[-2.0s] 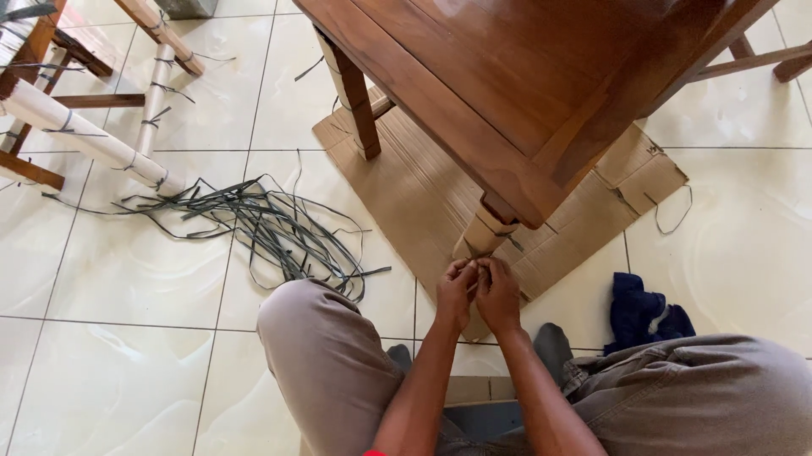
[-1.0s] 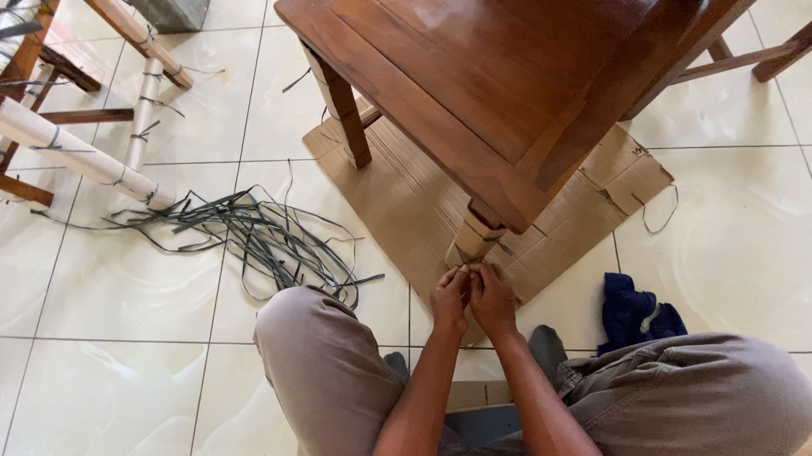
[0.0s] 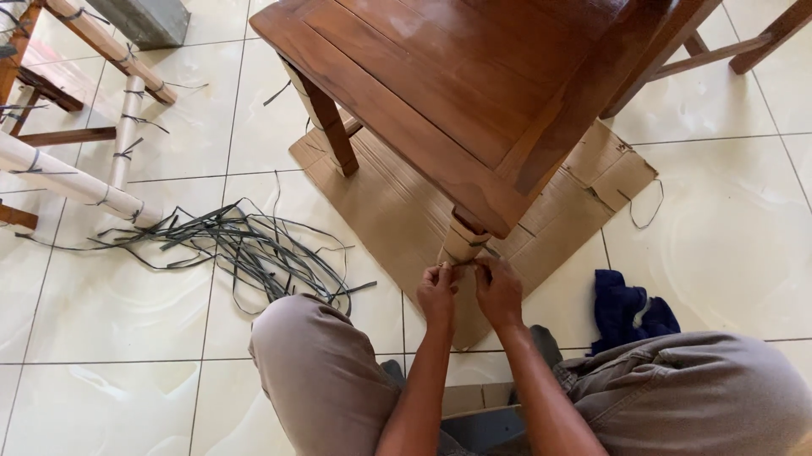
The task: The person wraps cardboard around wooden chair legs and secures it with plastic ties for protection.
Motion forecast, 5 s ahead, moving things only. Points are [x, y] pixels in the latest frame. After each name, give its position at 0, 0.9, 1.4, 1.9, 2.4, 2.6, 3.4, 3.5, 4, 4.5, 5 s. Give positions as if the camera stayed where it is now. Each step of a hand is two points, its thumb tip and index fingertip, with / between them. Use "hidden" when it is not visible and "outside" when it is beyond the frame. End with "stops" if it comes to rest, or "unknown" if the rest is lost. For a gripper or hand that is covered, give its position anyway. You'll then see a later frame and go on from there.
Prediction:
right hand: [477, 267]/[477, 262] [475, 274]/[471, 273] [475, 272]/[478, 280] [477, 263]/[484, 276] [477, 266]/[478, 270] [476, 267]/[475, 270] [476, 269]/[473, 274] [475, 269]/[475, 275] [472, 270]/[469, 277] [468, 279]/[465, 287] [478, 269]/[488, 279]

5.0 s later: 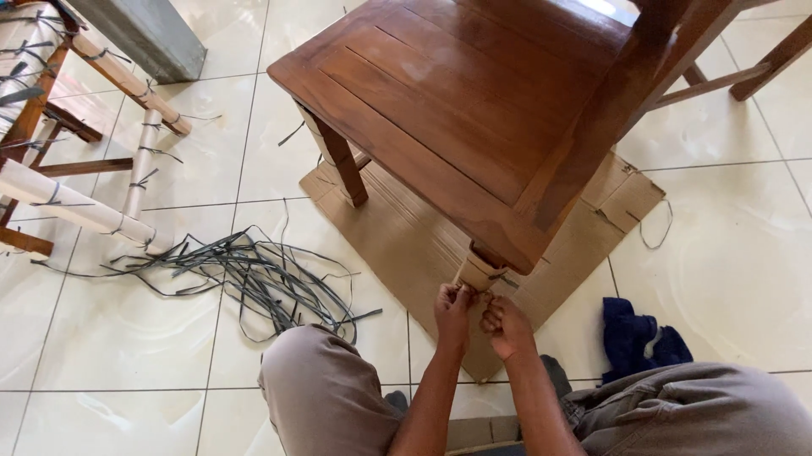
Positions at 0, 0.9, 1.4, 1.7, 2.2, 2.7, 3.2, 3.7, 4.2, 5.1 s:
left hand: [465, 285]/[461, 293] [474, 300]/[473, 303] [476, 302]/[477, 303] [474, 305]/[478, 306] [469, 306]/[471, 301] [470, 309]/[476, 299] [468, 298]/[470, 295] [476, 293]/[477, 295] [471, 293]/[474, 297] [469, 292]/[468, 297]
right hand: [491, 295]/[501, 305] [483, 308]/[478, 307] [471, 287]/[482, 292] [472, 289]/[480, 294] [478, 293]/[483, 296] [477, 292]/[480, 291] [480, 297]/[476, 294] [485, 297]/[481, 293] [486, 294]/[488, 291] [481, 300]/[477, 291]

